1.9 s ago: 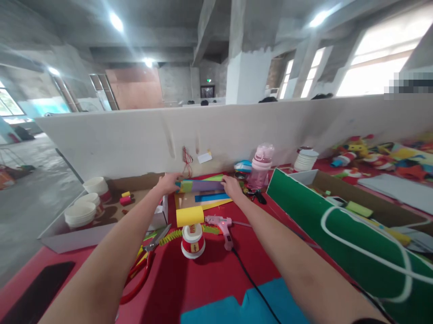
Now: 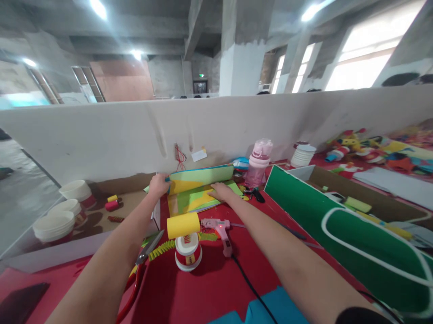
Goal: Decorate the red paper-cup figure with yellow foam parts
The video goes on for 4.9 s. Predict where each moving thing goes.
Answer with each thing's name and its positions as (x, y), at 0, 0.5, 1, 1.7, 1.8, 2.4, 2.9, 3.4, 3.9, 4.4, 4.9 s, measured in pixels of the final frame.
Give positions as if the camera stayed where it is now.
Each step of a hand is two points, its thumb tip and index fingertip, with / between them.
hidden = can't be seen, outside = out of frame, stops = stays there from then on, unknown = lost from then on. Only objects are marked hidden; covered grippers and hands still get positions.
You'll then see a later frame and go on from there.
yellow foam circle: hidden hidden (225, 190) (206, 305) (206, 309) outside (194, 307) (194, 310) (196, 306) (197, 304) (197, 309)
stack of colored foam sheets: (200, 177) (201, 179) (199, 187) (204, 211) stops
left hand: (170, 182)/(170, 178) (170, 183)/(171, 178) (172, 189)/(175, 186) (168, 320)/(175, 304) outside/(194, 304) outside (190, 309)/(187, 312) (190, 311)/(189, 318) (191, 312)/(190, 312) (194, 317)/(196, 308) (189, 313)/(187, 318)
right hand: (210, 193)/(211, 187) (212, 191)/(212, 191) (228, 190)/(229, 194) (205, 313)/(207, 307) (204, 318)/(205, 312) (195, 320)/(198, 314) (196, 305)/(199, 297) (196, 307)/(202, 305) (195, 309)/(198, 304) (194, 313)/(200, 308) (194, 314)/(199, 314)

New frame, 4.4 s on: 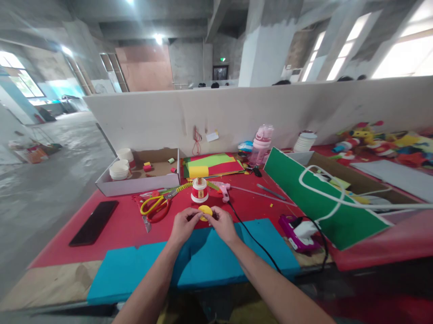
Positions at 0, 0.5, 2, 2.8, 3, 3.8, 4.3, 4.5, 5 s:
left hand: (203, 213)/(204, 213) (201, 212)/(199, 217) (202, 217)/(202, 221) (197, 211)/(195, 217) (200, 212)/(199, 213) (199, 213)/(198, 220) (198, 210)/(198, 216) (200, 213)/(198, 219) (200, 212)/(198, 220)

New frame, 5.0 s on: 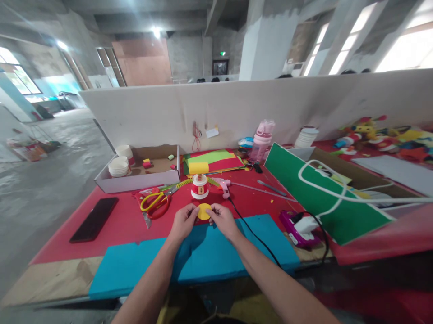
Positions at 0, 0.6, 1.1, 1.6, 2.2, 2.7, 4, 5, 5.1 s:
scissors with yellow and red handles: (160, 197) (160, 197) (160, 197) (160, 197) (160, 197) (164, 195) (121, 217) (156, 209) (154, 212)
red utility knife: (146, 217) (146, 217) (146, 217) (146, 217) (146, 217) (146, 217) (146, 217) (141, 203) (141, 202)
thin yellow foam strip: hidden hidden hidden hidden hidden hidden (166, 199) (158, 191) (161, 193)
left hand: (200, 208)/(198, 217) (198, 209)/(196, 215) (197, 208)/(196, 215) (196, 209)/(195, 214) (196, 211)/(198, 211) (158, 205)/(159, 195) (121, 225)/(118, 217) (153, 216)/(154, 214) (153, 220)/(154, 217)
right hand: (204, 209)/(206, 213) (204, 211)/(206, 214) (207, 208)/(207, 213) (211, 206)/(210, 210) (202, 222)/(200, 219) stops

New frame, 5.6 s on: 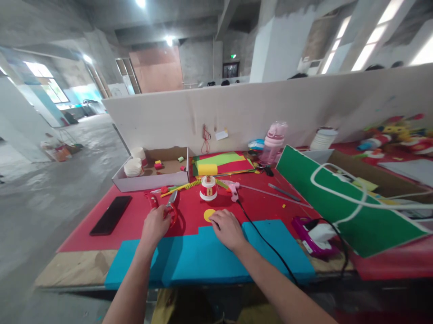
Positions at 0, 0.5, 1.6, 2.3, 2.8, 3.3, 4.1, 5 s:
black smartphone: (111, 215) (111, 215) (111, 215) (111, 215) (111, 215) (115, 210) (150, 206) (146, 210)
red utility knife: (153, 202) (153, 202) (153, 202) (153, 188) (174, 186) (168, 187) stops
left hand: (168, 213)/(168, 213) (163, 215)/(163, 215) (161, 207)/(164, 203) (139, 183)/(142, 183) (170, 188)/(172, 182) (126, 212)/(113, 208) (157, 209)/(145, 204) (189, 208)/(189, 213)

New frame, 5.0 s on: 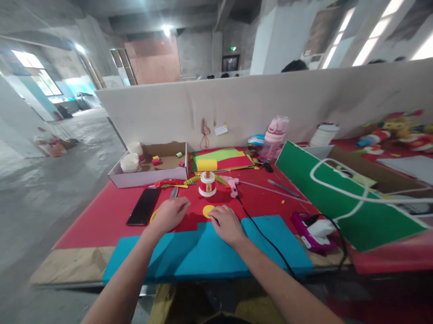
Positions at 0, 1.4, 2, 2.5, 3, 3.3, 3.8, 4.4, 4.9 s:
left hand: (188, 204)/(188, 209) (195, 213)/(204, 212) (196, 214)/(204, 214) (197, 215)/(205, 214) (197, 215)/(205, 215) (197, 214)/(205, 215) (208, 208)/(207, 204) (204, 218)/(204, 213) (207, 218)/(206, 212)
right hand: (212, 216)/(207, 216) (221, 213)/(215, 210) (217, 217)/(211, 215) (217, 217)/(211, 214) (240, 201)/(235, 197) (260, 191)/(262, 201) (221, 202)/(221, 208) (210, 199)/(217, 189) (208, 197)/(216, 183)

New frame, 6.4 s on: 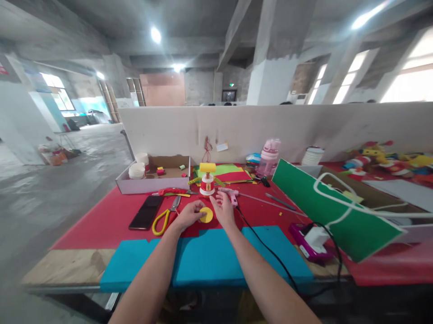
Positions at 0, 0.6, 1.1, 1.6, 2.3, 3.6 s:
yellow foam circle: (206, 215) (208, 200) (217, 195) (217, 192) (204, 203) (223, 195)
scissors with yellow and red handles: (168, 216) (172, 212) (173, 224) (191, 193) (186, 194) (200, 204)
left hand: (209, 214)/(206, 211) (172, 215)/(167, 215) (171, 235)/(168, 227) (203, 198)/(198, 186) (200, 202)/(195, 190) (200, 209)/(203, 198)
right hand: (211, 197)/(215, 192) (211, 201)/(211, 202) (219, 196)/(218, 197) (219, 191)/(219, 193) (207, 201)/(207, 203) (220, 193)/(221, 190)

